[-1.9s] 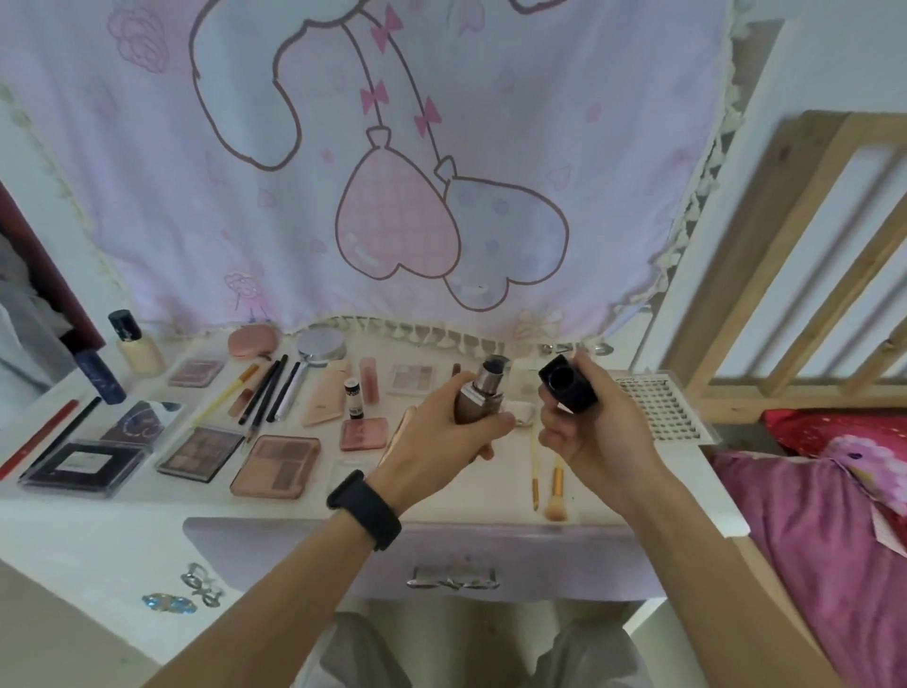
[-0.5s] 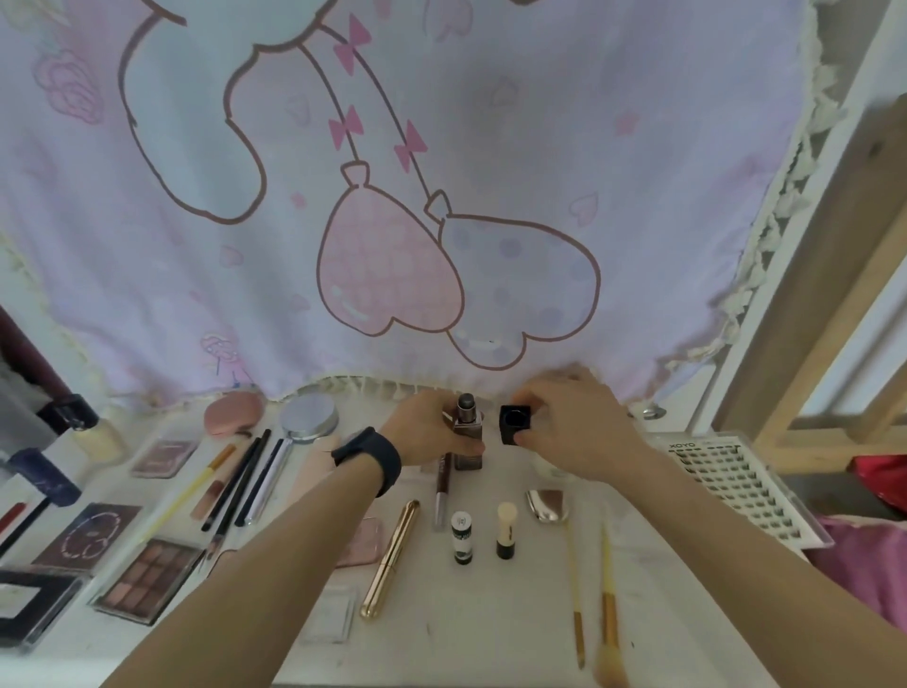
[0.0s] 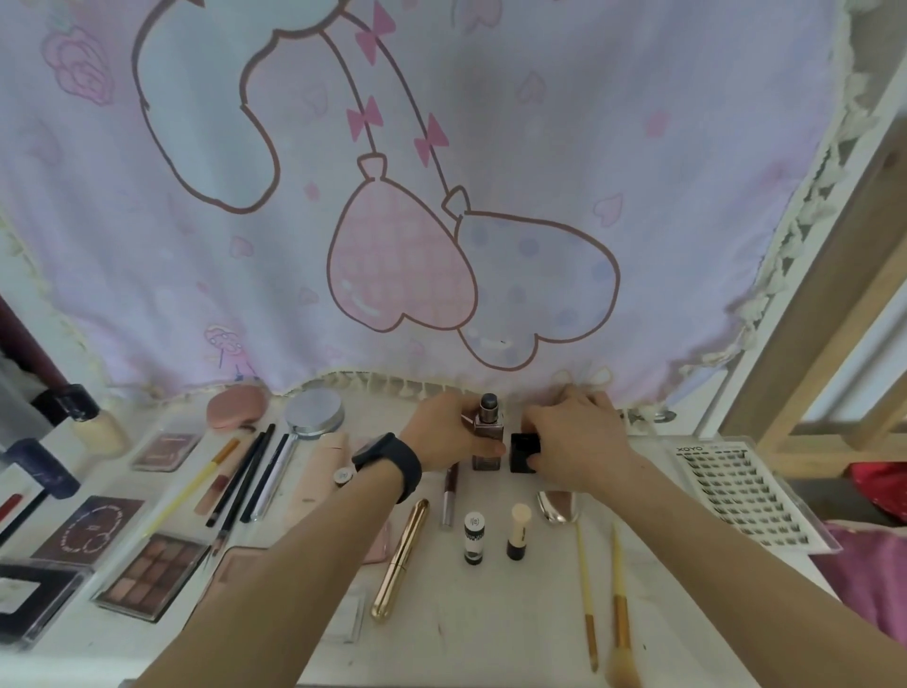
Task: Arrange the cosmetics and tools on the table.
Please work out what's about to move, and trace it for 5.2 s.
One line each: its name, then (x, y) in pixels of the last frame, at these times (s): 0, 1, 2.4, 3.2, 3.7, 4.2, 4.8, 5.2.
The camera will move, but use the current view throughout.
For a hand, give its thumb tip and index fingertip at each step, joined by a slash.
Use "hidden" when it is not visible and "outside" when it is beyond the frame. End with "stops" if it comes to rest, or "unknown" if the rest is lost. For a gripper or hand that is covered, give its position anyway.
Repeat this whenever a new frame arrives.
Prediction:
cream lip tint tube: (519, 523) (519, 523) outside outside (568, 675) (570, 672) (592, 651) (601, 639)
black lip tint applicator cap: (516, 550) (516, 550) (514, 669) (522, 682) (526, 646) (518, 635) (520, 612) (488, 590)
left hand: (502, 446)/(492, 428) (467, 464)/(470, 432) outside (537, 668)/outside (537, 664)/outside (532, 628)/(513, 680) (524, 632)/(525, 650) (486, 622)/(496, 614)
right hand: (532, 446)/(526, 423) (536, 540)/(531, 484) outside outside outside/(544, 684) outside/(553, 687) outside/(581, 667) (601, 685)/(594, 655)

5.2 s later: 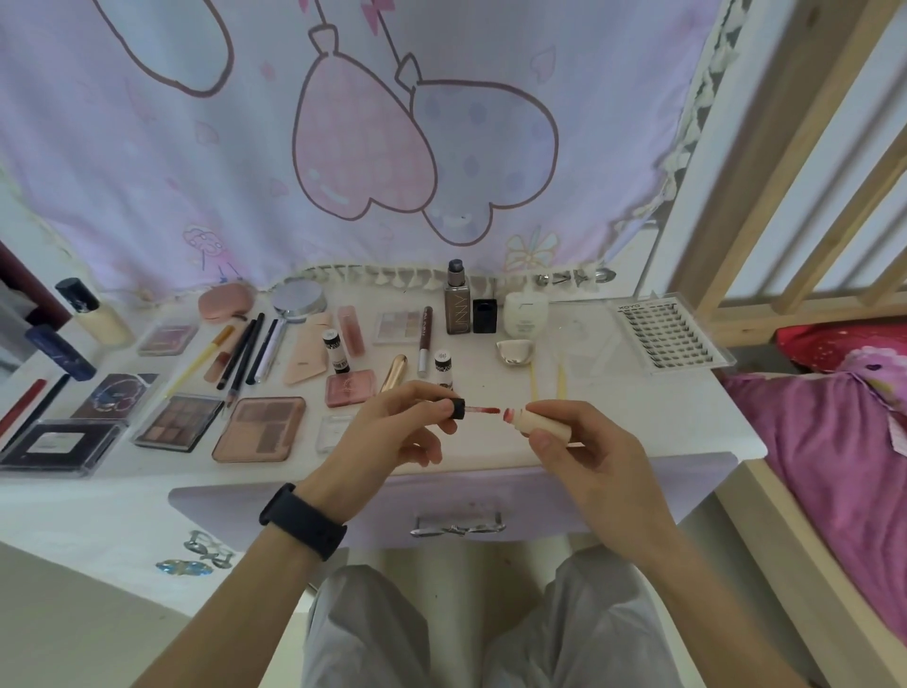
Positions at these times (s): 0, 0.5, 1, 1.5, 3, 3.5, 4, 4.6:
cream lip tint tube: (541, 424) (554, 386) (538, 351) (519, 368) (474, 327) (482, 326) stops
black lip tint applicator cap: (456, 409) (474, 385) (503, 376) (494, 378) (451, 330) (454, 332) stops
white lip tint tube with black base: (444, 377) (444, 377) (444, 377) (444, 377) (444, 377) (444, 377) (444, 377) (490, 398)
patterned lip tint applicator cap: (442, 360) (442, 360) (442, 360) (442, 360) (442, 360) (442, 360) (442, 360) (466, 405)
left hand: (450, 405)/(458, 404) (472, 399)/(481, 376) (507, 377)/(503, 363) (494, 376)/(479, 354) (454, 334)/(454, 331) (456, 339)/(452, 331) (405, 338)/(420, 309) (452, 394)/(457, 382)
right hand: (533, 432)/(528, 412) (554, 391)/(541, 373) (534, 357)/(538, 344) (515, 364)/(514, 355) (478, 311)/(489, 335) (485, 312)/(494, 337) (469, 352)/(462, 325) (493, 393)/(485, 386)

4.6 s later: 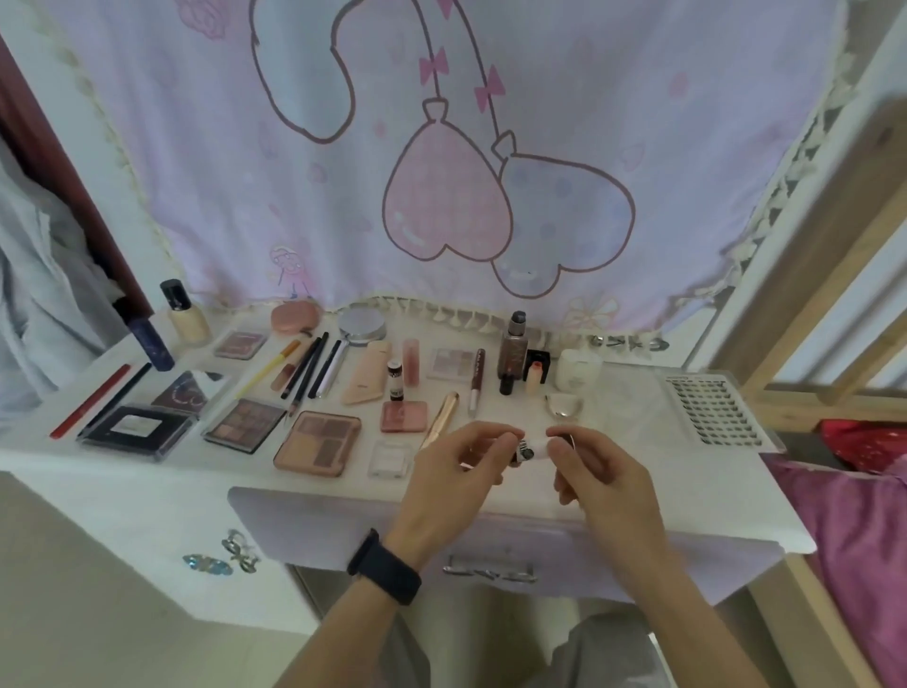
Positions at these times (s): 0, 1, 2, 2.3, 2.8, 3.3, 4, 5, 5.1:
white lip tint tube with black base: (544, 448) (540, 511) (539, 490) (551, 482) (554, 473) (561, 467) (567, 456) (547, 394) (544, 396)
patterned lip tint applicator cap: (522, 451) (516, 508) (509, 482) (514, 470) (510, 465) (497, 451) (496, 426) (508, 384) (508, 385)
left hand: (514, 439)/(519, 428) (508, 466)/(489, 538) (505, 438)/(482, 505) (531, 467)/(532, 459) (508, 428)/(512, 479) (495, 411)/(500, 467) (497, 415)/(511, 431) (516, 383)/(508, 375) (515, 383)/(506, 375)
right hand: (552, 445)/(545, 436) (571, 491)/(548, 506) (540, 494)/(534, 478) (559, 480)/(547, 474) (556, 474)/(551, 460) (566, 472)/(563, 459) (580, 469)/(567, 458) (541, 395)/(544, 385) (541, 395)/(542, 385)

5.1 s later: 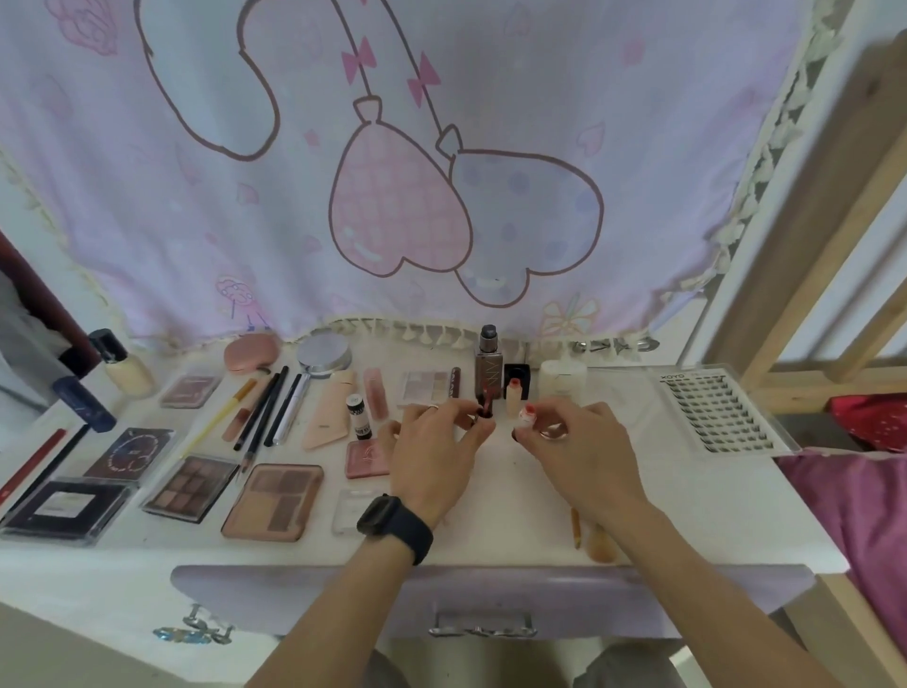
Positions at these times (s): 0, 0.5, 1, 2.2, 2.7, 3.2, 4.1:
patterned lip tint applicator cap: (483, 413) (486, 423) (486, 424) (486, 432) stops
slim reddish-brown lip gloss tube: (455, 383) (455, 383) (455, 383) (455, 383) (469, 451) (474, 503) (473, 506)
white-handled lip gloss wand: (446, 441) (446, 441) (446, 441) (446, 441) (474, 504) (504, 608) (543, 594)
left hand: (490, 410)/(481, 401) (494, 421)/(483, 413) (495, 424)/(483, 415) (403, 508)/(406, 495) (402, 504)/(406, 488) (470, 501)/(468, 474) (471, 522)/(476, 500)
right hand: (521, 421)/(521, 409) (510, 419)/(516, 402) (514, 416)/(517, 404) (436, 479)/(442, 458) (483, 499)/(486, 497) (512, 599)/(489, 595) (559, 574)/(526, 611)

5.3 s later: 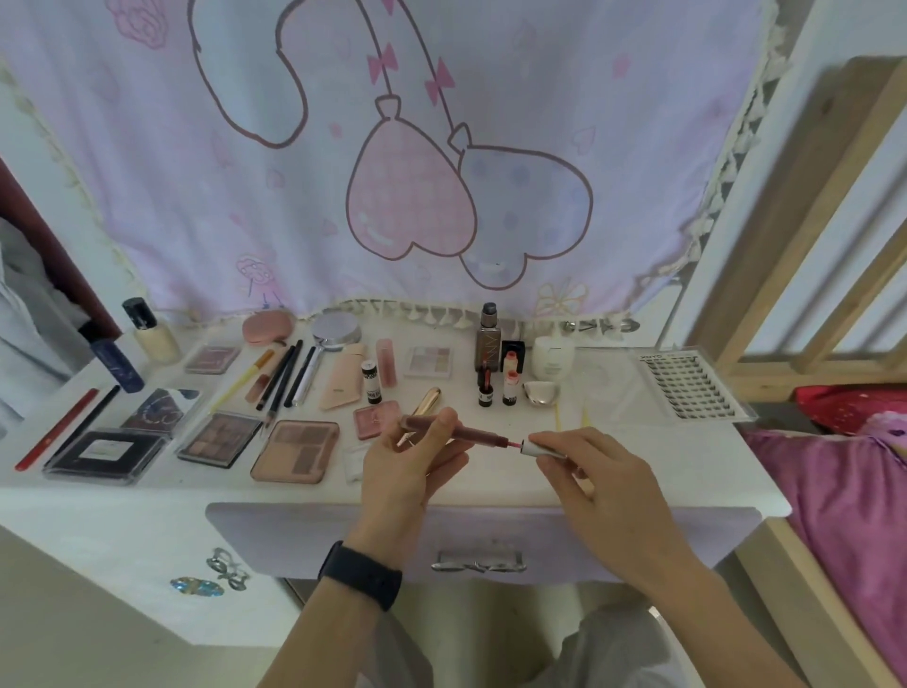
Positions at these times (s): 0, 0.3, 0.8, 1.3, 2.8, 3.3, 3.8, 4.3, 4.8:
slim reddish-brown lip gloss tube: (456, 431) (450, 425) (448, 415) (439, 404) (403, 392) (395, 386) (400, 379) stops
white-handled lip gloss wand: (539, 450) (555, 440) (568, 429) (588, 421) (487, 407) stops
left hand: (449, 412)/(447, 416) (439, 408)/(432, 417) (440, 398)/(437, 405) (427, 398)/(430, 394) (398, 408)/(417, 399) (390, 399)/(407, 394) (393, 388)/(409, 379) stops
right hand: (540, 457)/(530, 439) (567, 448)/(550, 432) (582, 443)/(568, 422) (599, 433)/(585, 414) (484, 408)/(489, 402) (481, 411)/(488, 410) stops

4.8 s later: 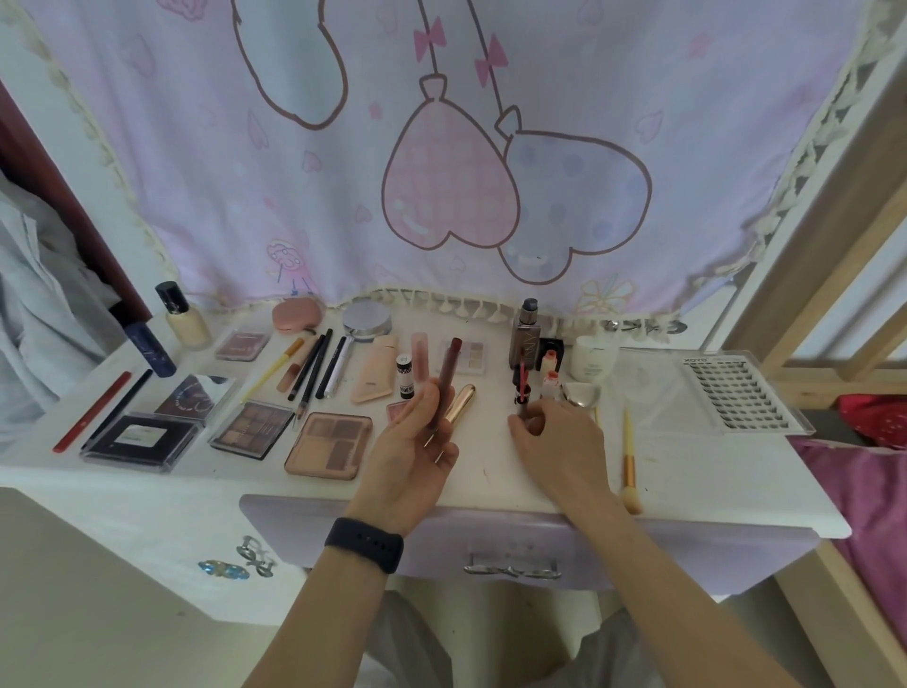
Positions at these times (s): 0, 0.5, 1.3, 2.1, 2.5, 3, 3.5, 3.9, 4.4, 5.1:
slim reddish-brown lip gloss tube: (445, 379) (442, 376) (460, 379) (528, 423) (529, 433) (535, 431) (535, 434) (537, 429) stops
white-handled lip gloss wand: (519, 411) (516, 403) (560, 396) (624, 399) (569, 430) (565, 442) stops
left hand: (441, 387)/(452, 378) (437, 384)/(442, 368) (457, 397)/(454, 370) (532, 418)/(526, 406) (526, 434)/(514, 416) (534, 433)/(521, 425) (527, 434)/(520, 425) (520, 423)/(521, 414) (512, 424)/(512, 406) (505, 415)/(507, 406)
right hand: (518, 409)/(525, 416) (521, 407)/(526, 421) (555, 406)/(567, 406) (620, 408)/(625, 394) (570, 431)/(567, 418) (567, 435)/(564, 431) (568, 438)/(566, 431) (567, 441)/(564, 430) (566, 447)/(564, 435) (566, 443)/(569, 439)

